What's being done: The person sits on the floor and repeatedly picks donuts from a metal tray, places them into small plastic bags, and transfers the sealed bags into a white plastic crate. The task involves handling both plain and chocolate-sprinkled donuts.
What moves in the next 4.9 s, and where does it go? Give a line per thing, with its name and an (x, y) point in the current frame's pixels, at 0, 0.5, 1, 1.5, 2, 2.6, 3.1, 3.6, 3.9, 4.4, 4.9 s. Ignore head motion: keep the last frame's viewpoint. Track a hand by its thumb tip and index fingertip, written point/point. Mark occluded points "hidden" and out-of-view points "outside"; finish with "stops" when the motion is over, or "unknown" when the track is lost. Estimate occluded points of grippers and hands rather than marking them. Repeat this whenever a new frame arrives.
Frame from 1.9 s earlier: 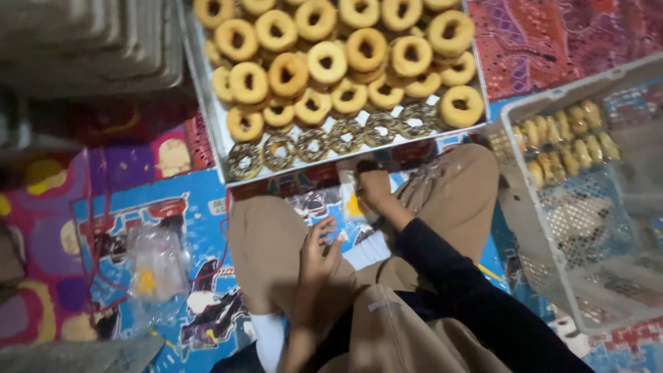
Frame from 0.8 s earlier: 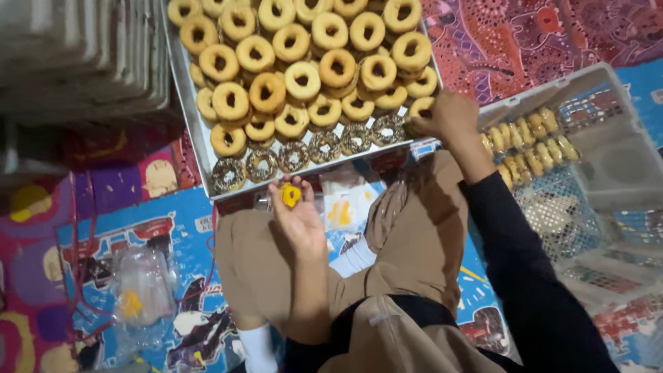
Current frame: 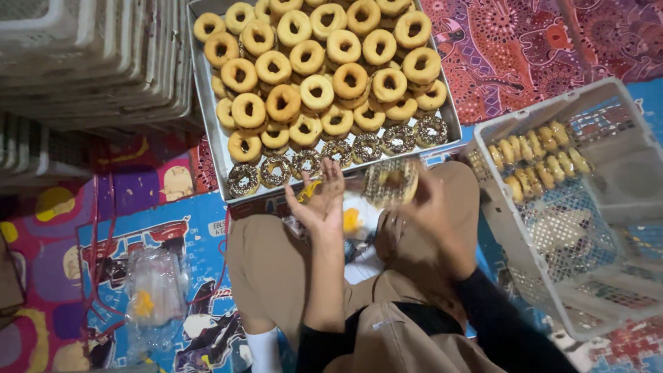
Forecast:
chocolate-sprinkled donut: (392, 183) (338, 205) (347, 199) (353, 215) (297, 228) (286, 243) (320, 211) (314, 210) stops
chocolate-sprinkled donut: (390, 85) (390, 85) (390, 85) (390, 85) (390, 85) (390, 85) (390, 85) (390, 85) (382, 77) (358, 200) (300, 200)
clear plastic bag with yellow logo: (309, 192) (322, 195) (345, 201) (354, 217) (298, 228) (286, 245) (320, 211) (314, 210) stops
clear plastic bag with yellow logo: hidden hidden hidden hidden hidden hidden (345, 217) (323, 196) (266, 204) (287, 194) (280, 201)
left hand: (285, 186)/(303, 171) (325, 198)/(316, 156) (319, 203)/(310, 186) (357, 243)/(350, 237) (286, 230)/(282, 220) (273, 249)/(272, 253) (325, 193)/(304, 189) (307, 199)/(314, 190) (250, 208)/(259, 200) (273, 194)/(284, 176) (289, 196)/(283, 169)
right hand: (390, 205)/(407, 160) (350, 220)/(350, 193) (352, 216)/(350, 206) (373, 237)/(363, 221) (393, 195)/(383, 173) (308, 238)/(304, 244) (348, 208)/(350, 207) (342, 257)/(330, 224) (371, 85)/(391, 81) (368, 217)/(377, 180) (318, 223)/(314, 195)

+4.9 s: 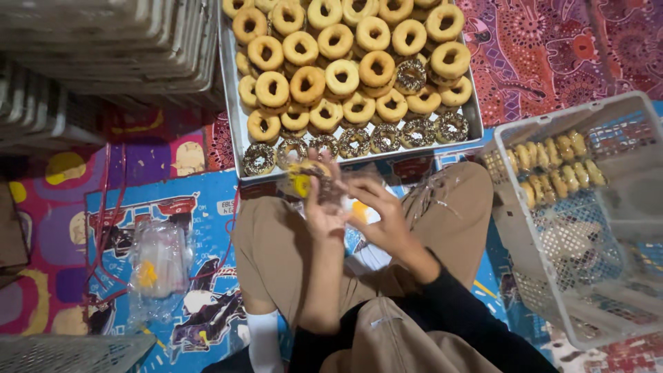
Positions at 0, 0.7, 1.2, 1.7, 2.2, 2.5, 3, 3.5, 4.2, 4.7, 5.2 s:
chocolate-sprinkled donut: (323, 184) (356, 190) (296, 199) (292, 225) (324, 191) (327, 200) stops
chocolate-sprinkled donut: (450, 60) (450, 60) (450, 60) (450, 60) (450, 60) (450, 60) (450, 60) (441, 60) (348, 180) (328, 190) (362, 198)
clear plastic bag with yellow logo: (309, 182) (356, 193) (296, 199) (292, 227) (324, 191) (327, 200) stops
clear plastic bag with yellow logo: hidden hidden hidden hidden (349, 205) (349, 207) (414, 166) (310, 164) (335, 178) (328, 190) (362, 198)
left hand: (312, 180)/(307, 153) (365, 220)/(359, 215) (282, 200)/(288, 199) (278, 228)/(277, 229) (319, 195)/(309, 197) (317, 200)/(303, 192) (418, 210)/(423, 192) (291, 162)/(298, 157) (307, 175)/(318, 156) (309, 186)/(291, 168) (357, 225)/(349, 219)
right hand: (342, 209)/(341, 180) (377, 220)/(372, 204) (408, 220)/(416, 205) (309, 223)/(309, 235) (358, 197)/(362, 195) (356, 196)/(360, 193) (401, 194)/(404, 169) (426, 61)/(462, 44) (349, 197)/(362, 163) (340, 212)/(332, 197) (368, 223)/(361, 206)

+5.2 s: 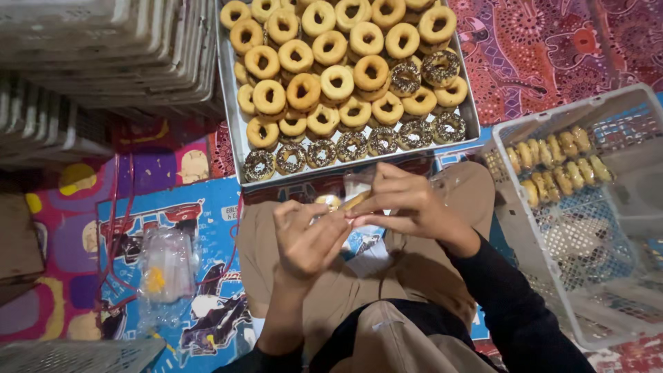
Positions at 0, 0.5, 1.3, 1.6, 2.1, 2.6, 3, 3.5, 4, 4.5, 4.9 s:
chocolate-sprinkled donut: hidden hidden hidden hidden hidden hidden hidden (301, 267) (569, 203) (510, 216) hidden
chocolate-sprinkled donut: (327, 203) (327, 203) (327, 203) (327, 203) hidden hidden hidden (294, 256) (585, 196) (521, 210) hidden
chocolate-sprinkled donut: (355, 200) (317, 232) (301, 242) (282, 235) (294, 228) (325, 215) (319, 213) (289, 244) (598, 188) (529, 203) (537, 220)
clear plastic bag with yellow logo: hidden hidden hidden hidden hidden hidden hidden (301, 267) (569, 203) (510, 216) hidden
clear plastic bag with yellow logo: (327, 203) (327, 203) (327, 203) (327, 203) hidden hidden hidden (294, 256) (585, 196) (521, 210) hidden
clear plastic bag with yellow logo: (355, 200) (317, 230) (300, 238) (282, 237) (293, 225) (325, 216) (319, 213) (289, 244) (598, 187) (529, 203) (537, 220)
left hand: (352, 226)/(343, 220) (285, 215)/(290, 196) (281, 213)/(281, 213) (274, 245)/(275, 245) (271, 211)/(270, 212) (314, 228)/(308, 228) (319, 213)/(308, 204) (315, 271)/(263, 236) (417, 231)/(402, 185) (383, 213)/(380, 194) (358, 223)/(352, 206)
right hand: (362, 224)/(355, 207) (389, 196)/(380, 174) (321, 226)/(314, 210) (315, 227)/(314, 232) (304, 202)/(307, 208) (330, 215)/(338, 220) (322, 216)/(336, 194) (301, 287)/(287, 237) (566, 203)/(601, 187) (507, 211)/(537, 199) (537, 187)/(542, 181)

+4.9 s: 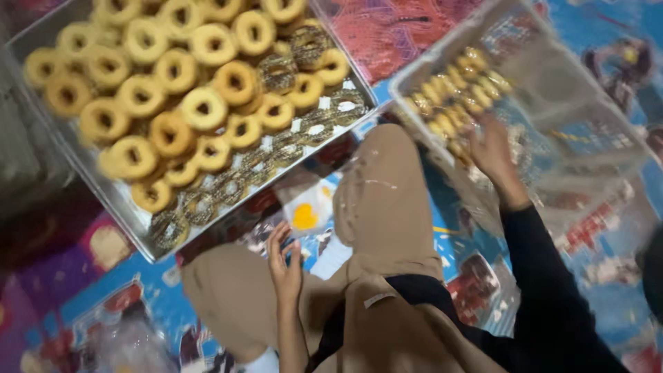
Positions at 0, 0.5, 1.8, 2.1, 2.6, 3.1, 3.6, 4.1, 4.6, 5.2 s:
golden-brown sprinkled donut: (235, 83) (235, 83) (235, 83) (243, 83) (261, 251) (239, 260) (206, 300) (305, 312) (247, 304) (217, 261)
clear plastic bag with yellow logo: (306, 210) (295, 216) (198, 253) (181, 262) (198, 247) (188, 281) (184, 321) (298, 326) (243, 316) (216, 262)
left hand: (296, 242)/(285, 226) (336, 255)/(334, 253) (171, 244)/(184, 234) (158, 265)/(170, 251) (192, 236)/(195, 218) (177, 285)/(171, 249) (225, 295)/(184, 241) (283, 297)/(270, 293) (245, 335)/(237, 326) (198, 266)/(197, 271)
right hand: (455, 136)/(458, 128) (294, 200)/(300, 187) (251, 239)/(246, 230) (227, 90)/(241, 57) (280, 261)/(276, 223) (271, 269)/(264, 245) (259, 299)/(238, 280) (304, 275)/(296, 253) (277, 299)/(268, 294) (233, 236)/(238, 243)

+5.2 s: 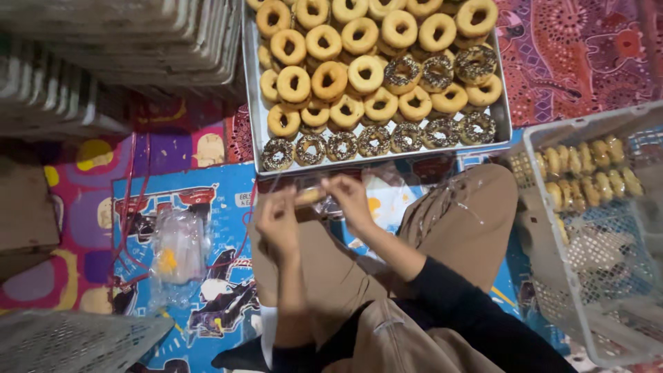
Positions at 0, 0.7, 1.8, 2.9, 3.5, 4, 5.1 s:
golden-brown sprinkled donut: (308, 197) (321, 192) stops
pale sprinkled donut: (366, 74) (366, 74) (366, 74) (315, 188) (376, 205) (337, 230) (302, 222)
clear plastic bag with yellow logo: (308, 197) (321, 192) stops
clear plastic bag with yellow logo: hidden (362, 203) (244, 182) (306, 189) (376, 207) (337, 229) (302, 225)
left hand: (291, 194)/(287, 198) (352, 193)/(348, 189) (213, 182)/(223, 174) (311, 191)/(308, 156) (378, 242)/(376, 234) (326, 246)/(325, 241) (287, 229)/(282, 232)
right hand: (325, 185)/(325, 193) (371, 202)/(371, 199) (317, 123)/(331, 93) (352, 203)/(342, 185) (393, 229)/(386, 218) (413, 182)/(409, 167) (317, 224)/(319, 228)

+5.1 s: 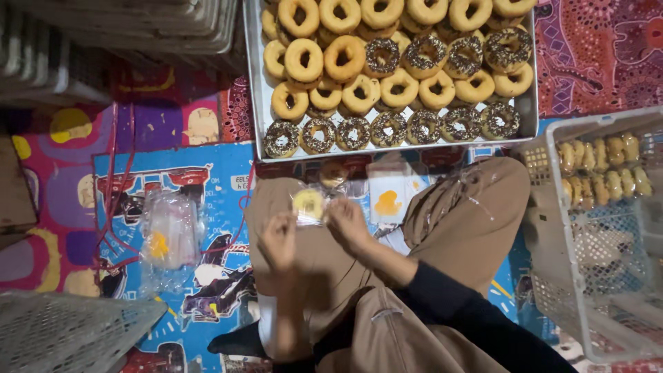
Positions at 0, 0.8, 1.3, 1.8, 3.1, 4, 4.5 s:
pale sprinkled donut: (308, 204) (345, 175) (344, 180) stops
golden-brown sprinkled donut: (344, 58) (344, 58) (344, 58) (343, 60) (351, 196) (402, 243) (401, 233)
clear plastic bag with yellow logo: (308, 207) (346, 175) (344, 180) stops
clear plastic bag with yellow logo: (387, 197) (379, 193) (352, 185) (251, 198) (347, 209) (411, 257) (414, 257)
left hand: (294, 213)/(288, 214) (353, 185)/(338, 167) (321, 177)/(338, 153) (224, 190)/(232, 170) (324, 198)/(318, 149) (385, 232)/(375, 220) (387, 243)/(385, 233)
right hand: (324, 208)/(326, 211) (386, 194)/(390, 192) (357, 246)/(348, 198) (340, 71)/(342, 48) (374, 219)/(376, 179) (403, 210)/(401, 201) (437, 143)/(440, 112)

